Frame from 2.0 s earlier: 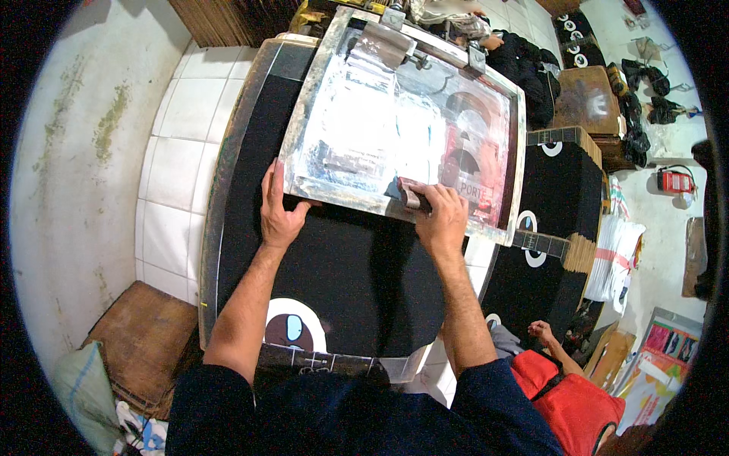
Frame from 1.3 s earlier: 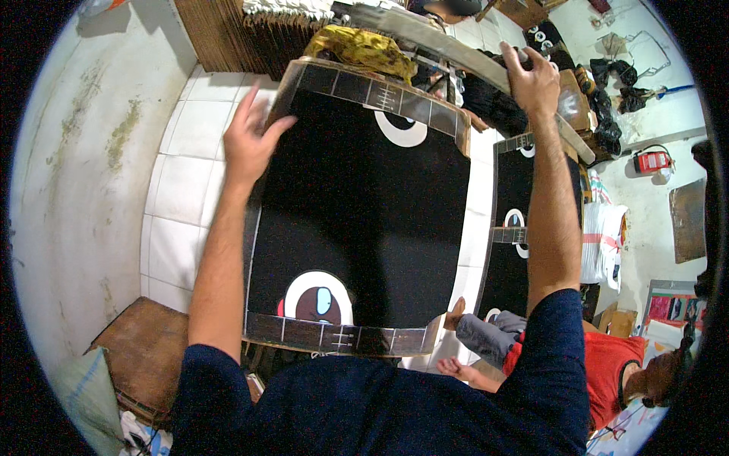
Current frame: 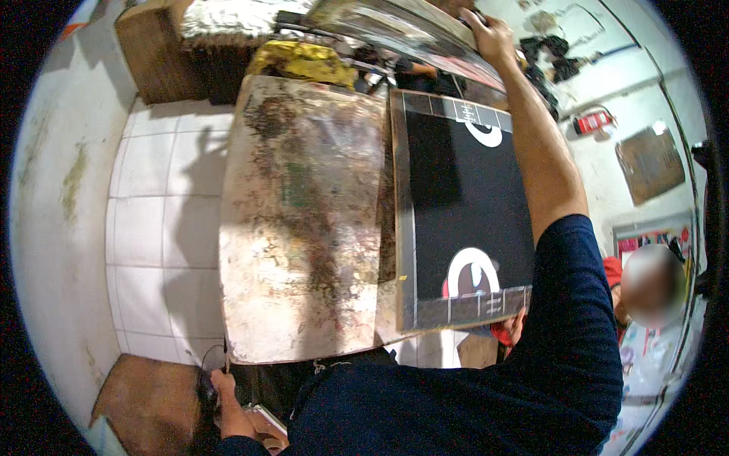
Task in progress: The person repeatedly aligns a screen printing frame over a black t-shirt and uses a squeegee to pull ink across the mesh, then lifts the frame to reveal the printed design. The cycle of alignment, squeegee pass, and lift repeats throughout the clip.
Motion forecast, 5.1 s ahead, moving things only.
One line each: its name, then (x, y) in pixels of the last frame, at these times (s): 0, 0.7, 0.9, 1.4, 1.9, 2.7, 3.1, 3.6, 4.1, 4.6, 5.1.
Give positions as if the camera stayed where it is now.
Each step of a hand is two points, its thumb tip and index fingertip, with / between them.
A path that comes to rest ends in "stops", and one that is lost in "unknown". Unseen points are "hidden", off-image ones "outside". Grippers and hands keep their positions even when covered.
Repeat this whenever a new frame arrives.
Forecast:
metal screen printing frame: (416, 34) (389, 32) (390, 37) (415, 55) (423, 63) (435, 70) (442, 74) (354, 128) (330, 144) stops
small reddish-brown squeegee: (478, 19) (461, 16) (460, 17) hidden hidden hidden hidden (385, 158) (345, 201) stops
wide gray-brown squeegee: (340, 77) (340, 77) (340, 77) (340, 77) (340, 77) (340, 77) (340, 77) (340, 77) (340, 77) (291, 81) (275, 111)
board with black printed t-shirt: (478, 209) (478, 209) (478, 209) (390, 225) (281, 243) (281, 239) (285, 239) (289, 244) stops
left hand: (221, 367)/(215, 366) (198, 262)/(194, 253) (317, 269)/(312, 265) (299, 284)/(304, 295) (183, 317)/(177, 315) (191, 313)/(174, 312) (195, 313)/(170, 313) (211, 157)/(238, 151) (264, 229)/(229, 190) (271, 229)/(239, 193) (275, 228)/(243, 192)
right hand: (467, 11)/(473, 19) (448, 9)/(452, 24) (448, 10)/(450, 26) (448, 13)/(452, 25) (447, 15)/(453, 28) outside/(461, 8) outside/(468, 11) (365, 153)/(383, 154) (313, 117)/(327, 106) (299, 101)/(302, 77) (305, 125)/(308, 110)

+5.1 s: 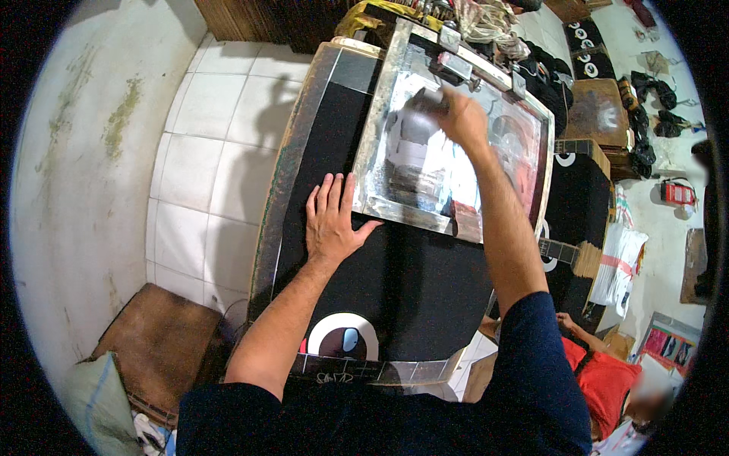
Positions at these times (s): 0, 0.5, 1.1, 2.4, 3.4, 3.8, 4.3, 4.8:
metal screen printing frame: (458, 135) (458, 135) (458, 135) (457, 136) (460, 149) (462, 145) (462, 145) (476, 149)
small reddish-brown squeegee: (468, 221) (468, 221) (468, 221) (468, 221) (475, 206) (511, 151) (476, 184) (499, 225)
wide gray-brown squeegee: (429, 104) (426, 120) (426, 152) (435, 120) (462, 80) stops
left hand: (377, 222)/(349, 175) (376, 222)/(349, 175) (376, 215)/(347, 166) (376, 217)/(356, 175) (373, 220)/(345, 177) (370, 218)/(344, 178) (370, 216)/(343, 177) (393, 206)/(351, 155)
right hand: (435, 110)/(441, 93) (434, 136)/(436, 114) (433, 159)/(432, 148) (441, 135)/(447, 116) (471, 223)/(477, 203) (499, 156)/(507, 154) (475, 191)/(478, 178) (488, 208)/(505, 206)

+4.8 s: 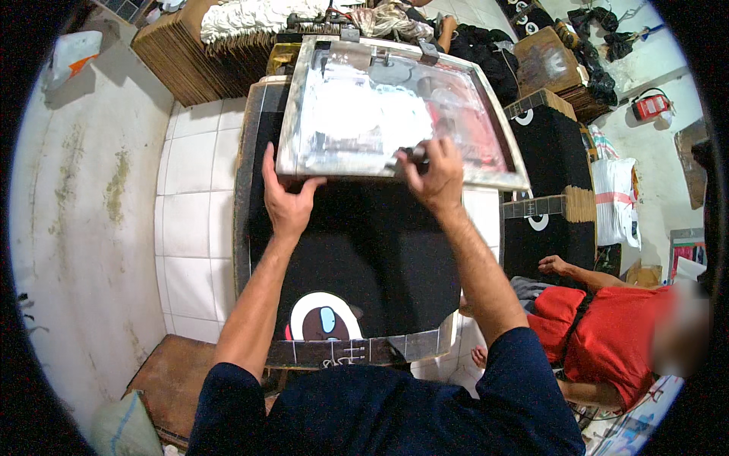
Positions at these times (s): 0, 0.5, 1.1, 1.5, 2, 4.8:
metal screen printing frame: (396, 114) (450, 26) (428, 10) (437, 14) (492, 34) hidden
small reddish-brown squeegee: (415, 155) outside outside outside hidden hidden
board with black printed t-shirt: (353, 222) (353, 222) (353, 222) (359, 216) (349, 219) (343, 244)
left hand: (321, 172)/(271, 136) (209, 238)/(200, 226) (248, 331)/(233, 323) (270, 326)/(243, 316) (257, 323)/(232, 320) (225, 333)/(229, 336)
right hand: (411, 152)/(424, 143) outside outside outside outside unknown

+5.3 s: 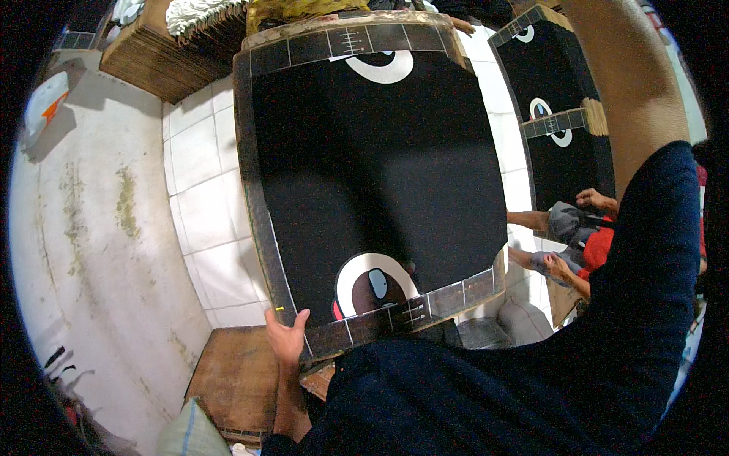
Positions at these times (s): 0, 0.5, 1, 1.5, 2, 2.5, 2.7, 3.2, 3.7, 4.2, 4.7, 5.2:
metal screen printing frame: hidden hidden hidden (410, 49) (393, 63) stops
small reddish-brown squeegee: hidden hidden hidden (448, 85) (402, 36) (401, 37) (393, 28) (421, 102) (425, 111) stops
wide gray-brown squeegee: hidden hidden hidden outside outside outside outside outside (326, 3) (318, 23) (329, 75) (339, 63)
left hand: (304, 310)/(281, 307) (304, 314)/(274, 306) (302, 305)/(269, 299) (285, 117)/(307, 116) (349, 166)/(294, 138) (345, 167)/(296, 142) (342, 168)/(295, 142) (344, 162)/(290, 136) (346, 163)/(294, 136) (350, 160)/(297, 134) (343, 156)/(301, 127) (347, 156)/(307, 129)

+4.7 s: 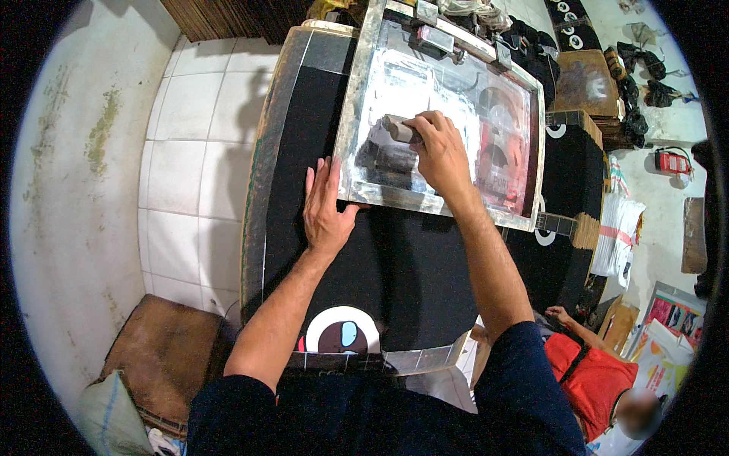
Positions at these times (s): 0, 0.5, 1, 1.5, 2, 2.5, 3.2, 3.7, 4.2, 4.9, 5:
metal screen printing frame: (444, 114) (443, 116) (443, 114) (441, 114) (445, 117) (442, 121) (445, 116) (502, 68) (528, 21) (518, 16) (514, 15)
small reddish-brown squeegee: (465, 200) (465, 200) (465, 200) (465, 200) (470, 191) (472, 148) (464, 195) (589, 131) (628, 57) (626, 44) (623, 40)
wide gray-brown squeegee: (402, 129) (415, 117) (423, 91) (419, 36) (422, 48) (422, 48) (422, 48) hidden hidden hidden hidden
board with black printed t-shirt: hidden hidden hidden hidden hidden hidden hidden hidden (274, 237) (252, 211) (240, 203)
left hand: (359, 200)/(334, 157) (365, 204)/(343, 167) (364, 204)/(345, 167) (366, 205)/(324, 165) (361, 204)/(326, 164) (354, 205)/(319, 168) (359, 198)/(326, 160) (415, 137)/(326, 44) (281, 340)/(277, 324) (216, 309)/(213, 311) (199, 282)/(198, 288)
right hand: (420, 142)/(411, 123) (428, 129)/(426, 102) (418, 99)/(427, 76) (418, 50)/(424, 25) (460, 208)/(467, 181) (465, 151)/(466, 143) (455, 200)/(460, 182) (579, 106)/(584, 110) (618, 53)/(621, 38) (620, 30)/(620, 36) (618, 28)/(620, 35)

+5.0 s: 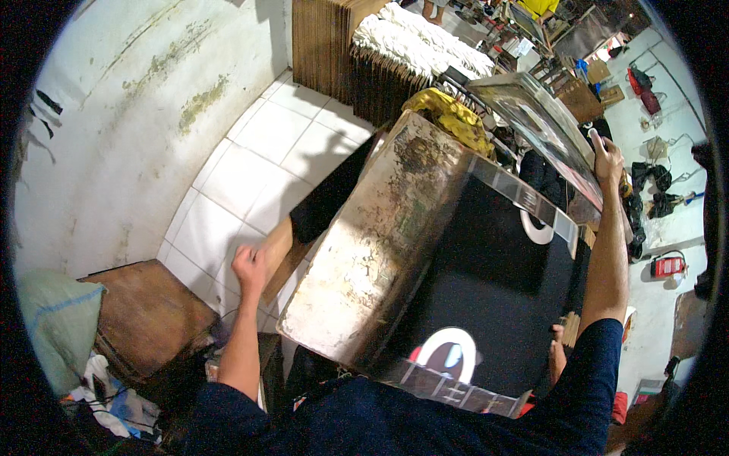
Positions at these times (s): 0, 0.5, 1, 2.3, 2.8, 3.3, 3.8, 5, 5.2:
metal screen printing frame: (539, 135) (562, 148) (558, 146) (561, 158) (564, 150) (561, 170) (559, 164) (472, 210) (472, 210)
small reddish-brown squeegee: (597, 140) (584, 126) (583, 121) (593, 147) (591, 147) (588, 148) (585, 149) (478, 202) (479, 219)
board with black printed t-shirt: (325, 205) (366, 204) (372, 249) (403, 266) (406, 271) (404, 269) (411, 267) stops
left hand: (261, 246)/(254, 252) (359, 280)/(356, 281) (468, 376)/(470, 364) (285, 275)/(279, 283) (301, 299)/(281, 281) (298, 293)/(274, 270) (343, 256)/(322, 225) (397, 247)/(388, 205) (400, 248)/(390, 206)
right hand: (593, 132)/(600, 139) (582, 120)/(586, 126) (579, 114)/(585, 122) (587, 141)/(586, 151) (591, 129)/(591, 140) (600, 119)/(604, 136) (580, 147)/(581, 157) (485, 205)/(483, 196) (482, 222)/(483, 214)

